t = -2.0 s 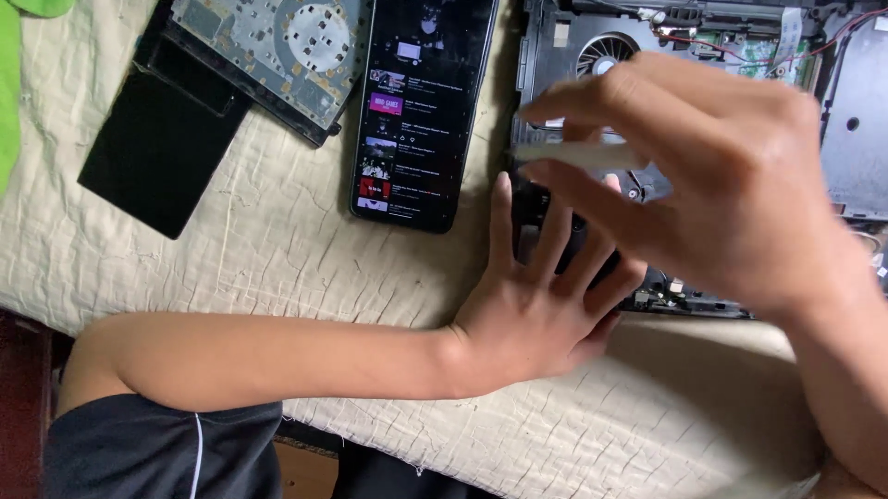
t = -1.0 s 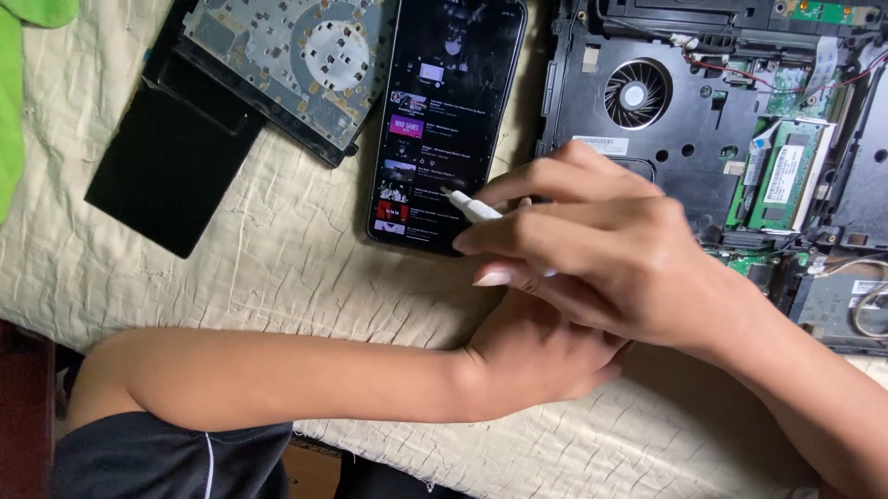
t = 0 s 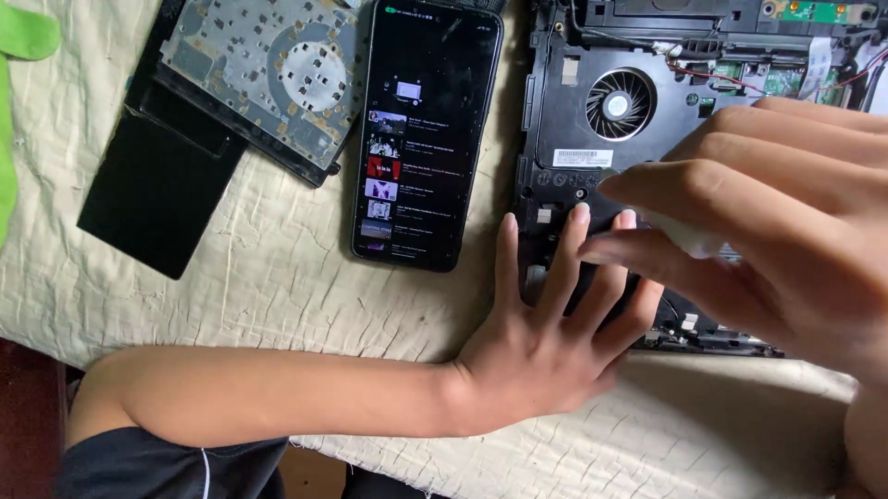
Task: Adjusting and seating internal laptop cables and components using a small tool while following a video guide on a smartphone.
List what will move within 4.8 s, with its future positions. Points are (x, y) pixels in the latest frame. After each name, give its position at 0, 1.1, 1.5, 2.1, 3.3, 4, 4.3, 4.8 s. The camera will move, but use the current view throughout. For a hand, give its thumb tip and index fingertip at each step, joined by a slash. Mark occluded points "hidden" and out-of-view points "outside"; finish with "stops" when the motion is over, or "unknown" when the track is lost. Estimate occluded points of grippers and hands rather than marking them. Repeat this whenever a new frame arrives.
small white screwdriver: (687, 234) (662, 201) (640, 198) (608, 193) (510, 236) (500, 233) (591, 205) (674, 224)
left hand: (620, 323)/(651, 266) (617, 323)/(647, 273) (624, 334)/(651, 282) (617, 325)/(650, 285) (611, 325)/(624, 305) (617, 326)/(620, 302) (613, 329)/(640, 284) (616, 332)/(649, 288)
right hand: (591, 263)/(615, 197) (618, 181)/(606, 189) (610, 204)/(593, 201) (615, 168)/(598, 160) (469, 211)/(510, 230) (456, 230)/(478, 208) (534, 233)/(571, 169) (601, 214)/(687, 268)

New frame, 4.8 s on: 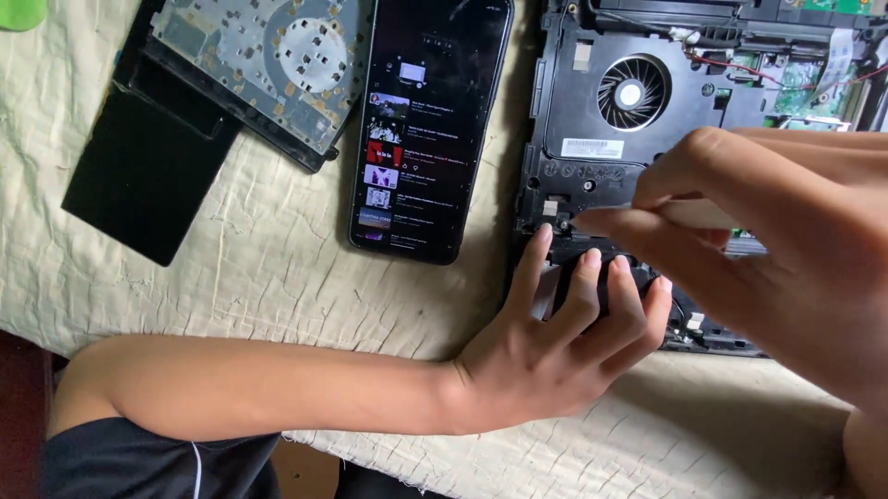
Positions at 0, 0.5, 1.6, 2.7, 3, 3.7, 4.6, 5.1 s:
small white screwdriver: (690, 213) (659, 175) hidden hidden hidden hidden hidden hidden
right hand: (612, 202)/(701, 261) (584, 168)/(667, 190) (594, 170)/(627, 161) (597, 169)/(622, 179) (627, 174)/(598, 191) (575, 156)/(612, 154) (608, 163)/(591, 151) (644, 211)/(556, 132)

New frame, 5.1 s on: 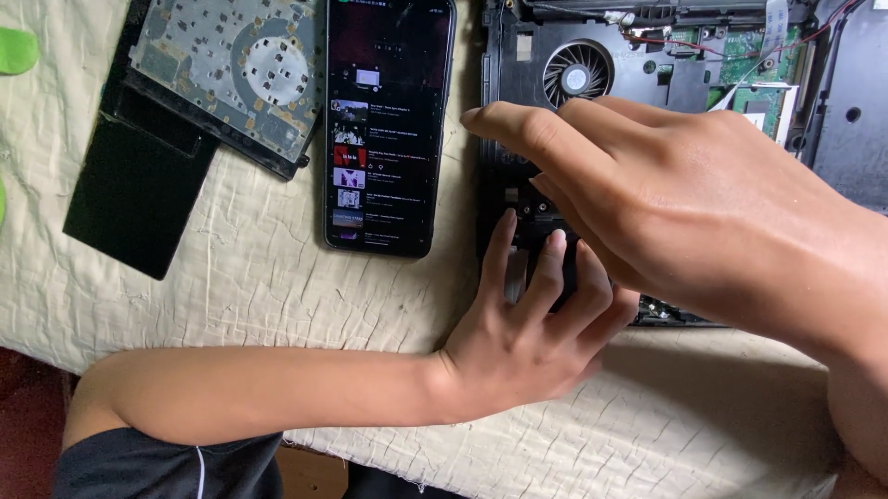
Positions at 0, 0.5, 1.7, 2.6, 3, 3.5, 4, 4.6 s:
right hand: (593, 194)/(499, 126) (525, 154)/(568, 148) (596, 193)/(526, 151) (609, 168)/(546, 139) (540, 196)/(623, 198) (622, 164)/(556, 161) (595, 167)/(534, 145) (600, 179)/(532, 137)

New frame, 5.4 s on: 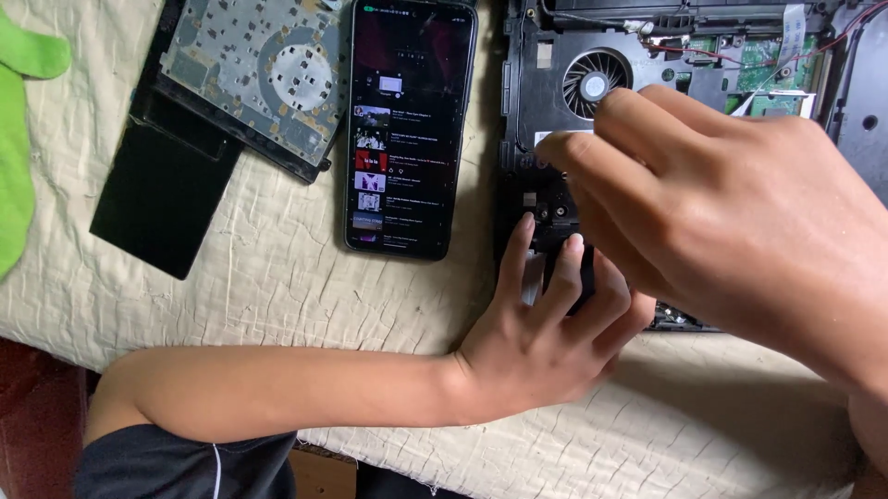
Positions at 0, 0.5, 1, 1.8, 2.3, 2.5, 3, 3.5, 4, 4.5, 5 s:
left hand: (611, 313)/(631, 279) (617, 315)/(641, 263) (622, 325)/(628, 279) (620, 323)/(634, 276) (622, 321)/(639, 276) (618, 321)/(643, 278) (622, 324)/(646, 281) (618, 321)/(644, 282) (616, 320)/(636, 280) (613, 317)/(626, 286) (616, 319)/(647, 279)
right hand: (587, 165)/(603, 173) (582, 166)/(604, 182) (618, 192)/(645, 244) (600, 194)/(651, 246) (608, 193)/(654, 256) (599, 197)/(656, 261) (627, 209)/(631, 249) (597, 218)/(554, 201) (632, 223)/(545, 186) (625, 215)/(550, 194) (614, 228)/(534, 193)

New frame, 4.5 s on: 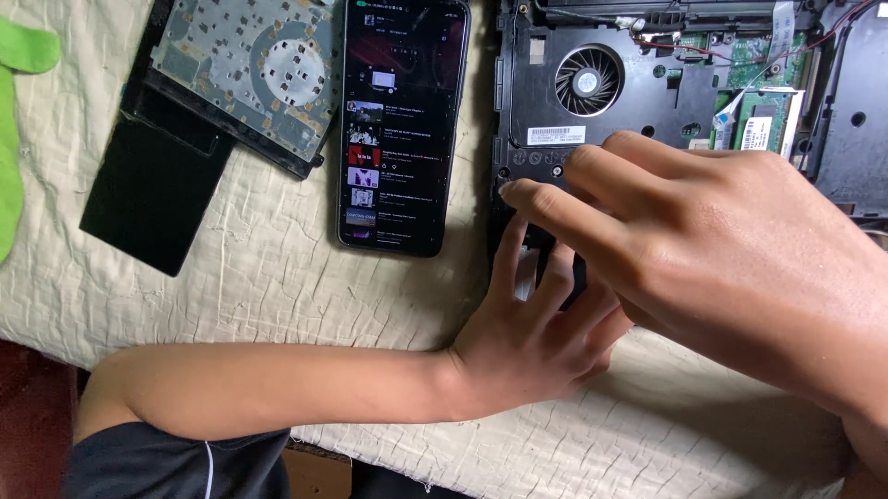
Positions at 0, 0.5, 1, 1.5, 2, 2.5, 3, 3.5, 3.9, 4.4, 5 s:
left hand: (608, 314)/(621, 282) (611, 315)/(641, 276) (612, 318)/(619, 279) (611, 322)/(631, 283) (616, 318)/(642, 273) (608, 312)/(630, 278) (615, 320)/(626, 280) (618, 320)/(637, 275) (615, 316)/(612, 282) (612, 323)/(637, 281) (611, 318)/(636, 279)
right hand: (620, 212)/(546, 190) (610, 224)/(530, 190) (630, 239)/(514, 195) (600, 219)/(513, 175) (579, 221)/(570, 204) (537, 225)/(616, 228) (616, 232)/(509, 162) (574, 194)/(543, 176) (632, 242)/(510, 178) (618, 218)/(564, 211) (548, 207)/(607, 197)

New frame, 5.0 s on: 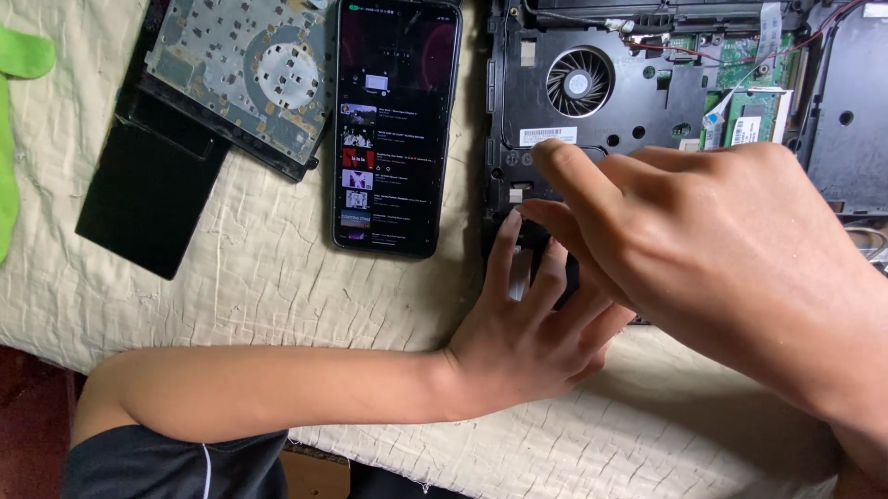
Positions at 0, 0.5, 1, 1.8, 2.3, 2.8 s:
left hand: (605, 317)/(630, 279) (591, 306)/(598, 282) (607, 304)/(608, 274) (607, 312)/(623, 274) (539, 367)/(501, 327) (367, 25)/(304, 48)
right hand: (541, 207)/(599, 198) (595, 231)/(518, 188) (577, 235)/(529, 175) (595, 220)/(571, 208) (590, 214)/(549, 184) (574, 229)/(580, 219)

